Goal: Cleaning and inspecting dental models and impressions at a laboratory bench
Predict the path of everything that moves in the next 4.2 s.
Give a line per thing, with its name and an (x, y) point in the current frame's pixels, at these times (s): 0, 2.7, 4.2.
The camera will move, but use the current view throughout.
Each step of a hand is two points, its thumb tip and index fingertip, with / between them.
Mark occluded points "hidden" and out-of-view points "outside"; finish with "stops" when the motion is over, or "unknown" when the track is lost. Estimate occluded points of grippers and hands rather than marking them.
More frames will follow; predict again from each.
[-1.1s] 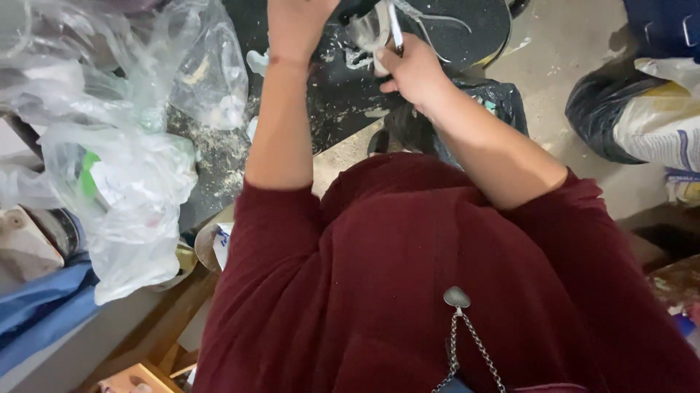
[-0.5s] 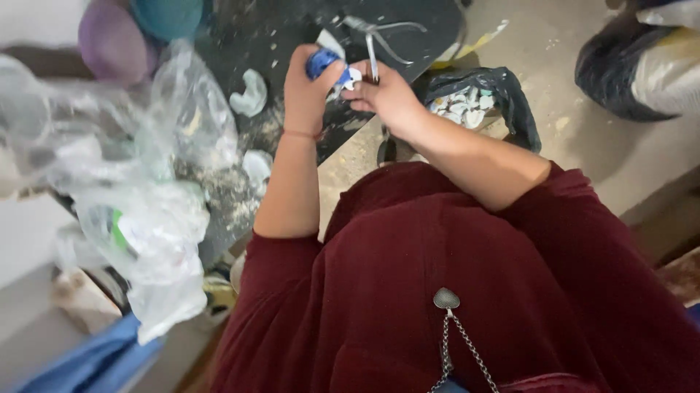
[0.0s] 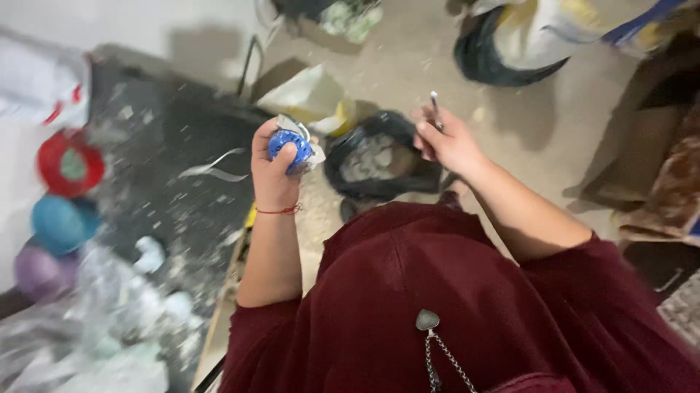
blue and metal impression trays: (293, 147) outside hidden
slim wax knife: (437, 118) outside (273, 226)
left hand: (293, 147)/(277, 130) outside (287, 392)/(282, 377)
right hand: (419, 122)/(414, 116) outside (283, 220)/(271, 217)

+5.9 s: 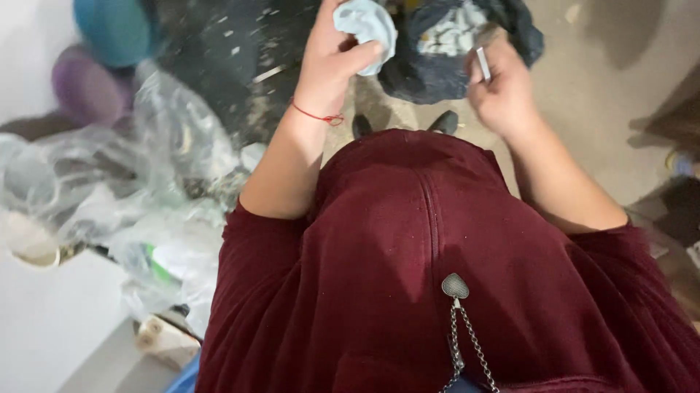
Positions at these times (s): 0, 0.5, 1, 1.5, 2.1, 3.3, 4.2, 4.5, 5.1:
metal cutting pliers: (482, 63) (595, 76) (603, 60) (576, 34) (559, 35) (562, 38) (561, 46) stops
horseshoe-shaped pale blue dental model: (367, 28) (604, 18) (597, 15) outside outside (521, 13) (524, 23) (519, 38) (519, 39)
left hand: (382, 45)/(365, 11) (619, 31)/outside (599, 39)/outside (557, 13)/outside (544, 14)/outside (529, 31)/outside (527, 43)/(532, 11) (519, 57)/(527, 11) (516, 59)/(533, 28)
right hand: (484, 80)/(481, 79) (587, 125)/(576, 67) (594, 112)/(583, 60) (574, 83)/(559, 61) (557, 88)/(545, 53) (572, 84)/(554, 68) (572, 90)/(552, 75) (566, 97)/(550, 58) (580, 90)/(552, 79)

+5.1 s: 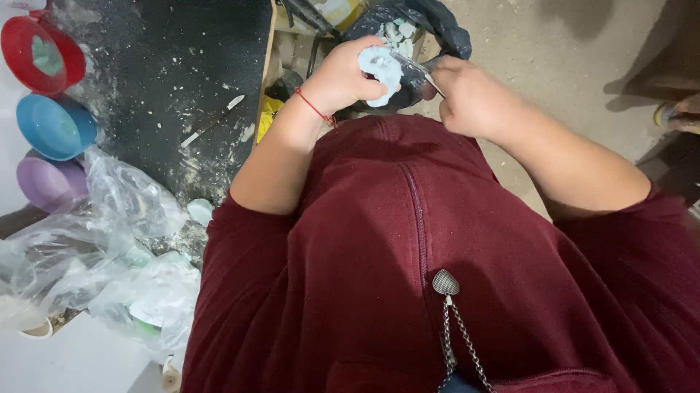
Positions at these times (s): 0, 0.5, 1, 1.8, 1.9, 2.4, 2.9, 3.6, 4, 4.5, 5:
metal cutting pliers: (424, 72) (423, 66) (424, 73) (421, 72) (419, 68) (421, 62) (424, 48) (454, 24) (446, 21) (464, 20) (444, 58)
horseshoe-shaped pale blue dental model: (382, 72) (393, 67) (391, 72) (377, 32) (379, 34) (381, 37) (383, 29) (400, 56) (402, 67) (404, 57) (384, 39)
left hand: (383, 90)/(392, 59) (396, 83)/(395, 55) (395, 95)/(399, 62) (390, 51)/(378, 20) (393, 52)/(383, 14) (393, 56)/(384, 28) (396, 57)/(377, 10) (405, 62)/(409, 55) (404, 68)/(410, 72) (395, 45)/(411, 43) (387, 59)/(381, 7)
right hand: (453, 103)/(428, 97) (449, 113)/(424, 79) (445, 108)/(432, 86) (437, 122)/(403, 87) (432, 119)/(398, 82) (436, 108)/(409, 90) (409, 90)/(404, 66) (426, 51)/(436, 57) (415, 46)/(424, 58) (424, 34)/(434, 47) (461, 94)/(426, 65)

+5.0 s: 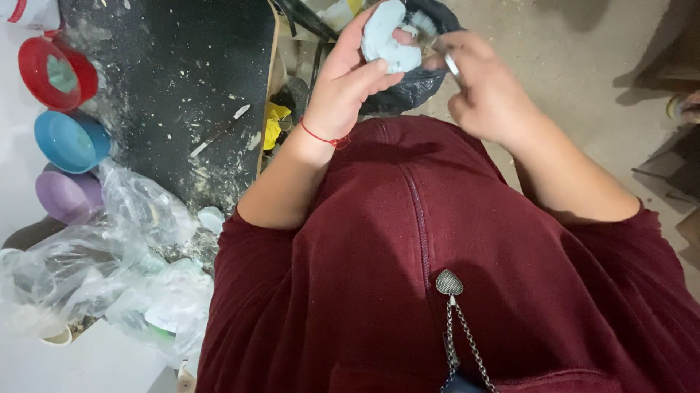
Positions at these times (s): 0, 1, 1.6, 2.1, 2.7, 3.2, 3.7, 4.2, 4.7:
metal cutting pliers: (446, 58) (430, 69) (433, 34) (442, 25) (485, 25) (507, 18) (454, 22) (253, 75) (216, 125)
horseshoe-shaped pale blue dental model: (385, 42) (390, 60) hidden hidden (413, 44) (435, 52) (366, 89) (241, 166) (223, 185)
left hand: (389, 62)/(382, 10) (388, 87)/(397, 30) (378, 50)/(407, 9) (403, 49)/(394, 35) (400, 64)/(411, 6) (449, 82)/(438, 12) (390, 103)/(352, 56) (257, 165)/(248, 166) (215, 212)/(200, 199)
right hand: (465, 94)/(428, 66) (469, 96)/(447, 89) (462, 42)/(458, 20) (471, 34)/(474, 22) (445, 46)/(445, 32) (461, 24)/(476, 42) (453, 47)/(487, 52) (258, 86)/(245, 78) (229, 135)/(212, 130)

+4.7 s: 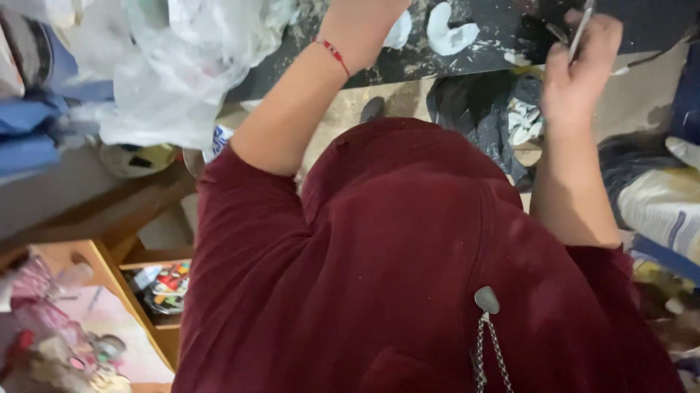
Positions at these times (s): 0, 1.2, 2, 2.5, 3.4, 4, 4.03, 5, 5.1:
metal cutting pliers: (581, 27) (695, 279) outside outside (689, 221) (649, 209) (647, 208) (657, 205) (640, 194)
rounded pale blue dental model: (397, 29) (697, 291) outside outside outside outside outside (606, 216) (602, 234)
left hand: (386, 25)/outside (668, 276)/(683, 254) (674, 240)/outside outside outside outside/(692, 194) outside/(699, 192) (591, 211)/(609, 199) (593, 226)/(595, 217)
right hand: (561, 48)/(568, 20) (698, 267)/(660, 266) outside/(680, 242) outside (652, 255)/(679, 214) (624, 244)/(640, 219) (624, 245)/(639, 218) (673, 226)/(675, 209) (664, 214)/(676, 188)

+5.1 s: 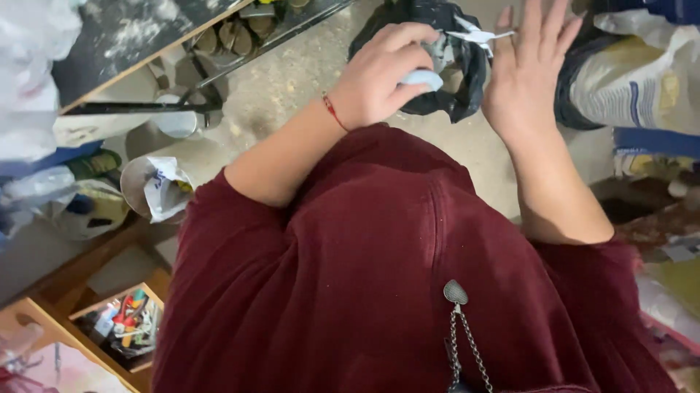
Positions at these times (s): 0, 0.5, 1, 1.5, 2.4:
metal cutting pliers: (479, 37) (280, 107) (169, 165) (87, 235) hidden
rounded pale blue dental model: (421, 80) (294, 140) (199, 178) (171, 256) (155, 328)
left hand: (431, 84)/(426, 74) (290, 144)/(279, 138) (192, 194)/(181, 194) (176, 251)/(178, 251) (181, 317)/(180, 305)
right hand: (513, 48)/(503, 12) (293, 106)/(284, 84) (171, 162)/(154, 153) (121, 217)/(108, 228) (166, 208)/(166, 219)

